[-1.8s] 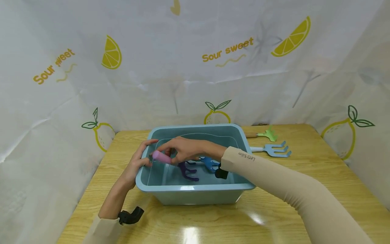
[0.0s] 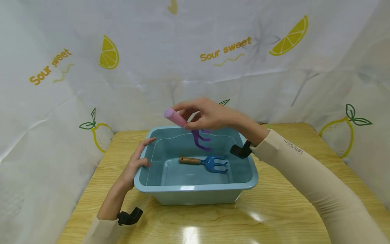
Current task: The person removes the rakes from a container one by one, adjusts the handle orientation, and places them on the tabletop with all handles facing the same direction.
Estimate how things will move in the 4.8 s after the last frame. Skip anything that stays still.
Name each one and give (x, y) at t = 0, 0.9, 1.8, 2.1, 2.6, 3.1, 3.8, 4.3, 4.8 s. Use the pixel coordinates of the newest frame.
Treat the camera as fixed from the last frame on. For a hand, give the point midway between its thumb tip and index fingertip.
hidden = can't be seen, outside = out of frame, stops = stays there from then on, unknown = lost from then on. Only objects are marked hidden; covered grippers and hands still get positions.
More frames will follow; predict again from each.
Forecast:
purple rake with pink handle: (193, 129) (234, 111) (269, 127) (272, 136) (277, 156) (278, 166) (276, 169) stops
right hand: (181, 121) (221, 99) (254, 119) (257, 129) (262, 148) (256, 160) (259, 169) (258, 166) (262, 146)

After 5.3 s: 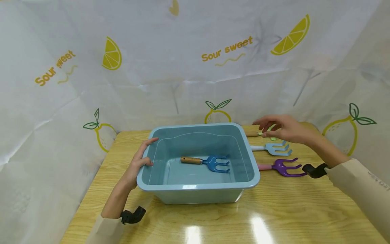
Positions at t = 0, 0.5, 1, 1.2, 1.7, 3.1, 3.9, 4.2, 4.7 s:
dark blue rake with wooden handle: (206, 162) (206, 162) (206, 162) (206, 162) (206, 162) (206, 162) (205, 164) (205, 166) (199, 166)
right hand: (263, 129) (248, 121) (222, 123) (212, 123) (191, 128) (187, 154) (190, 167) (193, 169) (186, 168)

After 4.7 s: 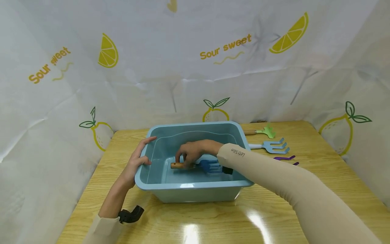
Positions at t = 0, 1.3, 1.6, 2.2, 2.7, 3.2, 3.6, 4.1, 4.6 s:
dark blue rake with wooden handle: (197, 165) (195, 147) (196, 143) (196, 137) (201, 130) (210, 125) (221, 121) (234, 120) (253, 123)
right hand: (185, 167) (179, 149) (179, 146) (179, 139) (182, 132) (191, 126) (202, 123) (212, 122) (232, 124)

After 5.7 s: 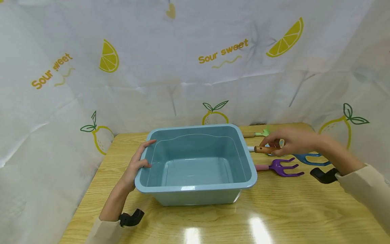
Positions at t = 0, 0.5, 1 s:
dark blue rake with wooden handle: (292, 153) (291, 177) (286, 191)
right hand: (270, 154) (270, 175) (267, 190)

